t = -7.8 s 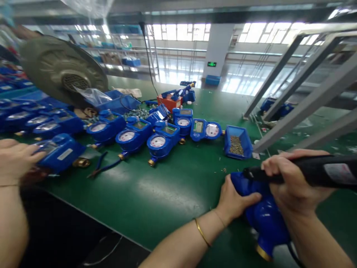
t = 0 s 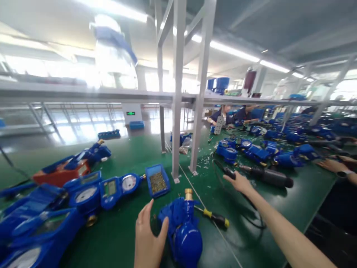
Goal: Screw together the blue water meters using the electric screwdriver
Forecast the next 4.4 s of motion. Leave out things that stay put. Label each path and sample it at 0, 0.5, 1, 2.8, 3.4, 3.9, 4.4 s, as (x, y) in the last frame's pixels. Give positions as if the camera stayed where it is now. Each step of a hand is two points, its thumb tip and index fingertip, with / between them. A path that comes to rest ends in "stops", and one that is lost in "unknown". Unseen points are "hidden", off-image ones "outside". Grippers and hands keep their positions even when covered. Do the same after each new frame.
blue water meter: (183, 229) (173, 246) (159, 266) hidden hidden (160, 249) (172, 253)
black electric screwdriver: (228, 172) (233, 189) stops
right hand: (225, 175)/(231, 178) (215, 189)/(210, 185) (185, 211)/(182, 200) unknown

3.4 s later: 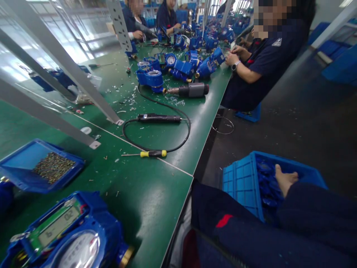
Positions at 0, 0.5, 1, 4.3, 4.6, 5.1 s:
blue water meter: hidden (87, 245) (101, 239) (75, 267) (75, 267) (77, 255)
right hand: (268, 157)/(272, 155) (237, 125)/(240, 119) (79, 231)/(85, 201) unknown

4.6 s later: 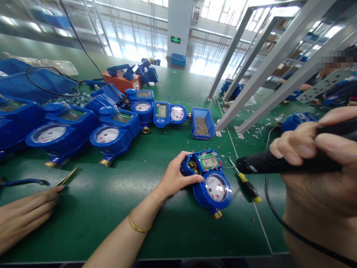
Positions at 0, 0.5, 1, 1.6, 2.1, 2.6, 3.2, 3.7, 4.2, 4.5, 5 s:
blue water meter: (209, 182) (212, 178) (213, 179) (212, 179) (213, 179) (212, 181) (211, 182) (214, 183) (213, 189) stops
black electric screwdriver: (298, 158) (312, 142) (310, 134) (304, 132) (307, 127) (291, 121) (276, 113) (273, 144) (250, 159) (255, 162) (255, 162)
left hand: (207, 179)/(195, 159) (203, 174)/(196, 159) (201, 174)/(195, 159) (200, 175)/(194, 160) (200, 176)/(195, 159) (200, 177)/(194, 160) (198, 181)/(195, 161) (204, 184)/(197, 160) (197, 188)/(199, 161) stops
right hand: (308, 143)/(328, 124) (272, 147)/(293, 135) (283, 127)/(296, 118) (287, 125)/(297, 115) (280, 122)/(292, 118) (323, 89)/(336, 74) (285, 84)/(292, 74) (251, 133)/(260, 138) (245, 159)/(245, 148) (216, 206)/(238, 173) (206, 200)/(233, 178)

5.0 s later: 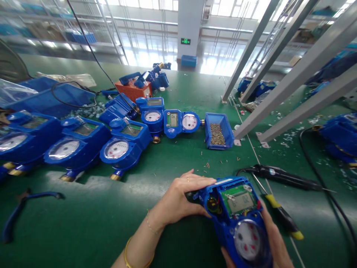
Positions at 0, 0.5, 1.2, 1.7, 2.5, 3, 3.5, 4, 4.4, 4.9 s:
blue water meter: (239, 220) (237, 220) (233, 213) (238, 227) (241, 232) (237, 229) (241, 237) (243, 245) (242, 243) (240, 234)
left hand: (216, 220)/(217, 183) (216, 227)/(216, 184) (213, 213)/(209, 176) (227, 251)/(222, 196) outside/(212, 192) outside/(210, 190) outside/(213, 195) outside/(215, 198) outside/(214, 196) outside/(213, 192)
right hand: (228, 231)/(267, 212) (230, 235)/(257, 198) (248, 231)/(239, 179) (239, 245)/(256, 191) outside outside/(213, 259) outside outside/(298, 251) outside/(287, 237) (256, 258)/(279, 226)

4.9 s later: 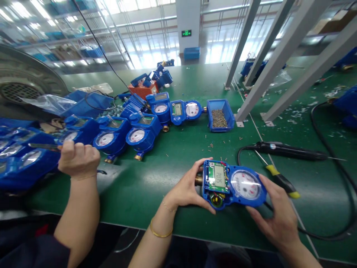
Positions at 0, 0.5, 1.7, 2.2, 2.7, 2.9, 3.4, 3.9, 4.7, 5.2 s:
blue water meter: (232, 185) (231, 182) (228, 179) (221, 168) (221, 166) (221, 167) (220, 168) (221, 167) (224, 168) (219, 164)
yellow and black hand screwdriver: (279, 178) (279, 178) (279, 176) (285, 179) (292, 184) (284, 169) (250, 161) (301, 178) (276, 207) (256, 202)
left hand: (218, 219)/(211, 160) (219, 219)/(208, 159) (223, 216)/(205, 159) (226, 203)/(199, 154) (226, 201)/(199, 154) (224, 200)/(198, 154) (225, 200)/(200, 154) (221, 198)/(199, 153) (229, 201)/(204, 154) (210, 178)/(201, 157)
right hand: (246, 202)/(263, 176) (246, 198)/(260, 173) (272, 174)/(277, 175) unknown

